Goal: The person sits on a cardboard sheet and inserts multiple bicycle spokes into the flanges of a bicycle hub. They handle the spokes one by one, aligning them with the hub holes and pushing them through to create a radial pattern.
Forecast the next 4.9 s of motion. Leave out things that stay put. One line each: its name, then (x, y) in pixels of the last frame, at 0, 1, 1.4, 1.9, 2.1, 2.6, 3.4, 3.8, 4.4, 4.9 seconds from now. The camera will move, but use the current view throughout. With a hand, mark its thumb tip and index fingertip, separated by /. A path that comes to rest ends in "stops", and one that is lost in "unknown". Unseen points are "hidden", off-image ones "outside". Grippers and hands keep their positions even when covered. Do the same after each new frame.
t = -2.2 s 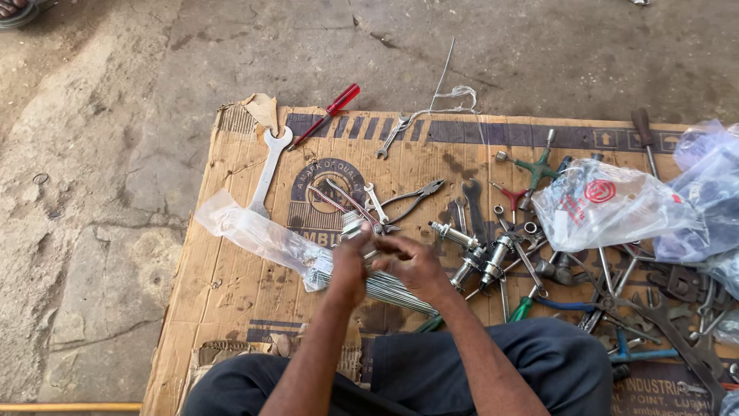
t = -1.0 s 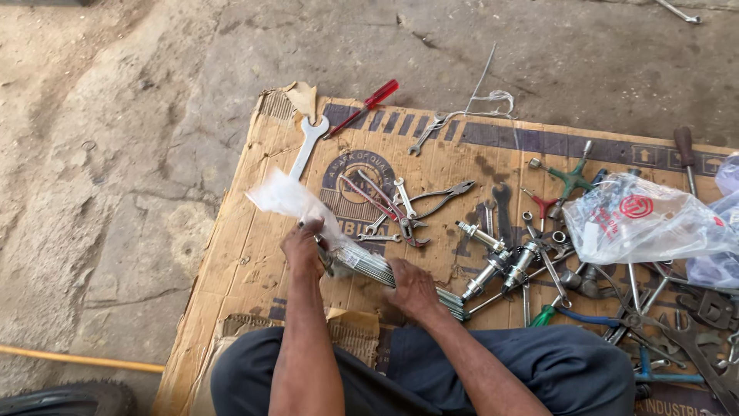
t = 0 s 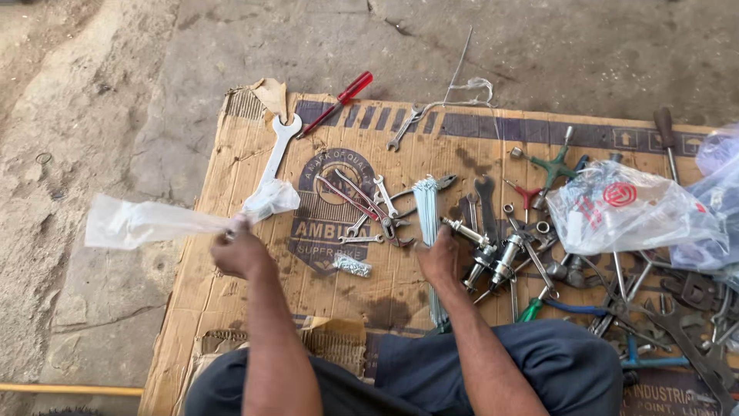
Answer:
clear plastic sleeve: (185, 220) (156, 254) stops
large bundle of spokes: (432, 243) (429, 281) stops
metal bicycle hub: (229, 237) (383, 229) (386, 239) (400, 234) (393, 233) (387, 228) (381, 228) (382, 229) (393, 260) (396, 265)
small bunch of spokes: hidden (450, 207) (493, 224) (648, 288) (610, 285) (591, 273) (512, 218) (549, 212) (441, 270) (607, 334)
left hand: (240, 219)/(228, 231) (411, 229)/(401, 219) (395, 206)/(395, 200) (442, 237)/(439, 221) (432, 234)/(431, 220) (424, 229)/(419, 215) (414, 222)/(418, 205) (414, 226)/(421, 206) (428, 260)/(429, 254) (434, 274)/(420, 256)
right hand: (417, 244)/(434, 234) (451, 231)/(445, 235) (475, 317)/(481, 310) (533, 261)/(508, 240) (503, 256)/(486, 236) (489, 250)/(476, 236) (461, 239)/(457, 227) (470, 223)/(467, 212) (469, 278)/(467, 264) (510, 304)/(493, 277)

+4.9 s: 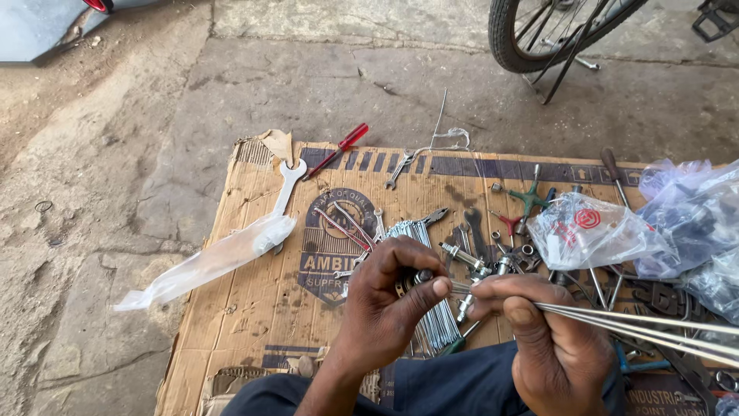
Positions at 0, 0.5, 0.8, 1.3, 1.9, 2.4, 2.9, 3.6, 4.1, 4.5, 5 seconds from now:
metal bicycle hub: (412, 281) (409, 277) (403, 265) (404, 266) (400, 260) (405, 266) (398, 268) (400, 270) (405, 271) (398, 261) (405, 273)
small bunch of spokes: (595, 319) (557, 305) (582, 295) (582, 282) (557, 259) (459, 245) hidden hidden hidden hidden hidden
small bunch of spokes: hidden hidden hidden hidden hidden hidden hidden hidden (446, 249) (499, 242) (586, 283)
left hand: (447, 285)/(432, 271) (440, 279)/(431, 270) (429, 263)/(432, 256) (432, 265)/(434, 258) (422, 256)/(432, 247) (420, 260)/(426, 255) (428, 269)/(421, 258) (434, 267)/(429, 255) (417, 253)/(425, 244) (422, 258)/(408, 249) (442, 270)/(430, 260)
right hand: (515, 304)/(495, 285) (472, 299)/(467, 288) (509, 283)/(492, 278) (495, 276)/(481, 266) (488, 277)/(477, 271) (448, 277)/(456, 240) (429, 276)/(437, 262) (422, 282)/(438, 273) (449, 269)/(451, 273) (478, 263)/(467, 260) (521, 275)/(498, 271)

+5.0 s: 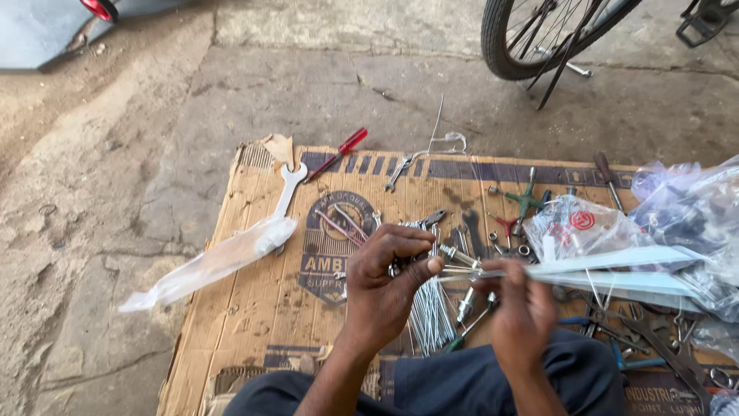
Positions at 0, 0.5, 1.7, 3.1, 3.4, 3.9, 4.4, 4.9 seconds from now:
small bunch of spokes: (577, 277) (580, 328) (563, 294) (570, 302) (576, 302) (569, 297) (585, 286) (570, 287)
left hand: (440, 262)/(428, 254) (443, 260)/(431, 253) (444, 260)/(438, 244) (440, 255)/(437, 243) (440, 255)/(439, 242) (441, 253)/(438, 244) (420, 243)/(426, 236) (431, 248)/(434, 238)
right hand: (515, 270)/(493, 268) (503, 300)/(492, 287) (482, 263)/(477, 257) (477, 283)/(466, 273) (480, 279)/(468, 271) (466, 280)/(459, 272) (496, 278)/(481, 271) (472, 281)/(460, 272)

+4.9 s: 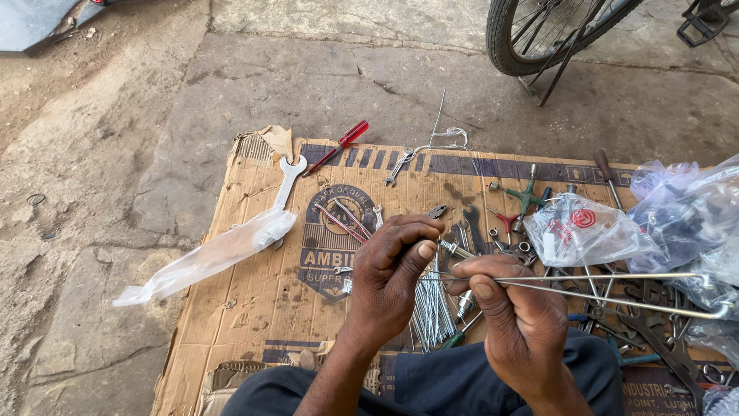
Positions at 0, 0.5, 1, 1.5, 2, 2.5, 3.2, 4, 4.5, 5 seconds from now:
small bunch of spokes: (577, 287) (603, 237) (593, 174) (474, 171) hidden hidden hidden hidden hidden hidden
small bunch of spokes: hidden hidden hidden hidden hidden hidden (463, 242) (474, 247) (638, 279) (656, 301)
left hand: (435, 244)/(438, 234) (436, 246)/(439, 240) (437, 249)/(446, 243) (428, 246)/(436, 242) (424, 255)/(424, 247) (420, 261)/(429, 242) (437, 254)/(431, 245) (434, 259)/(430, 243) (449, 266)/(443, 246) (452, 261)/(447, 246)
right hand: (476, 279)/(463, 269) (513, 261)/(491, 257) (494, 231)/(475, 226) (482, 219)/(471, 225) (421, 276)/(439, 257) (430, 267)/(438, 267) (454, 259)/(451, 262) (454, 278)/(447, 277) (558, 270)/(540, 256) (581, 275)/(540, 262)

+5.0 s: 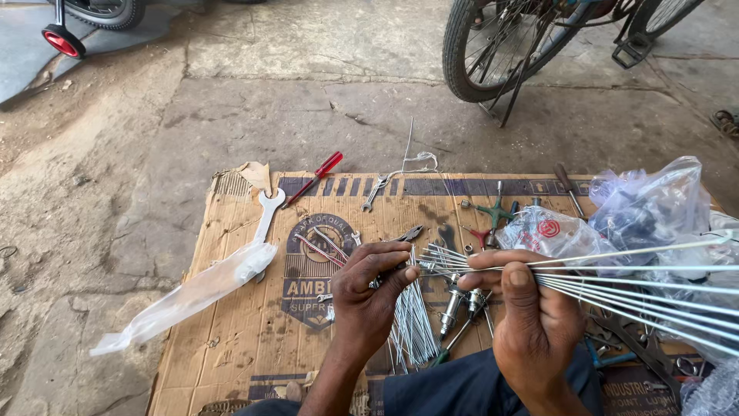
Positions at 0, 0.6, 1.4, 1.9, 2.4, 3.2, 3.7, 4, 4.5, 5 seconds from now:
metal bicycle hub: (385, 278) (389, 271) (390, 276) (391, 275) (388, 276) (391, 276) (393, 278) (409, 280) (401, 279) (402, 278)
small bunch of spokes: (583, 283) (679, 251) (583, 265) (576, 258) (506, 216) (571, 247) (509, 248) (440, 194) (570, 221) (575, 224)
left hand: (417, 270)/(411, 257) (421, 266)/(415, 251) (418, 271)/(416, 258) (417, 270)/(416, 257) (417, 269)/(417, 256) (420, 270)/(420, 258) stops
right hand: (521, 268)/(489, 261) outside/(706, 282) (508, 258)/(488, 248) (511, 254)/(490, 248) (463, 253)/(452, 255) (489, 250)/(474, 242) (448, 258)/(445, 261) (438, 246)/(465, 258) (484, 239)/(468, 238) (494, 242)/(478, 239)

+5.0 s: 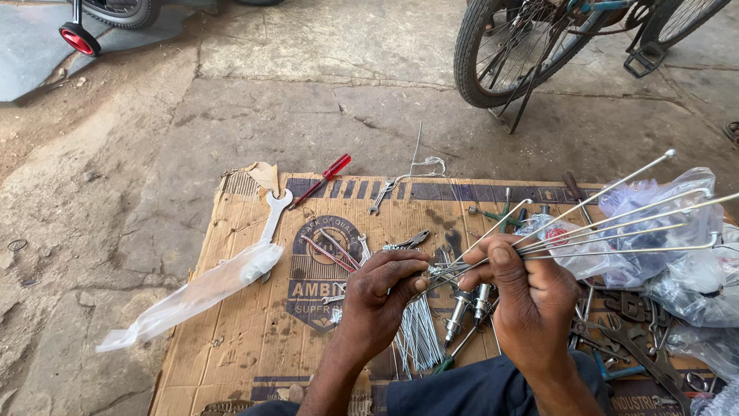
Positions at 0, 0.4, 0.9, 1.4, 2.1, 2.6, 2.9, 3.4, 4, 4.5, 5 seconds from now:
metal bicycle hub: (405, 285) (417, 288) (411, 291) (415, 288) (411, 286) (398, 283) (394, 280) (396, 279) (388, 278) (388, 279) (394, 283)
small bunch of spokes: (577, 235) (441, 220) (544, 209) (510, 220) (596, 253) (420, 217) (539, 198) (552, 225) (517, 216) (541, 206) (441, 202)
left hand: (426, 281)/(428, 268) (424, 294)/(426, 278) (432, 288)/(435, 273) (433, 292)/(433, 274) (432, 285)/(432, 272) (420, 275)/(420, 261) (406, 265)/(410, 256) (419, 270)/(412, 261) (411, 265)/(409, 260) (402, 260)/(403, 253) (407, 263)/(409, 256)
right hand: (497, 251)/(482, 248) (447, 273)/(456, 265) (483, 256)/(470, 249) (466, 260)/(454, 250) (505, 262)/(490, 248) (415, 261)/(429, 256) (479, 239)/(464, 236) (484, 244)/(470, 241) (452, 250)/(447, 249) (482, 230)/(467, 230) (415, 258)/(431, 264)

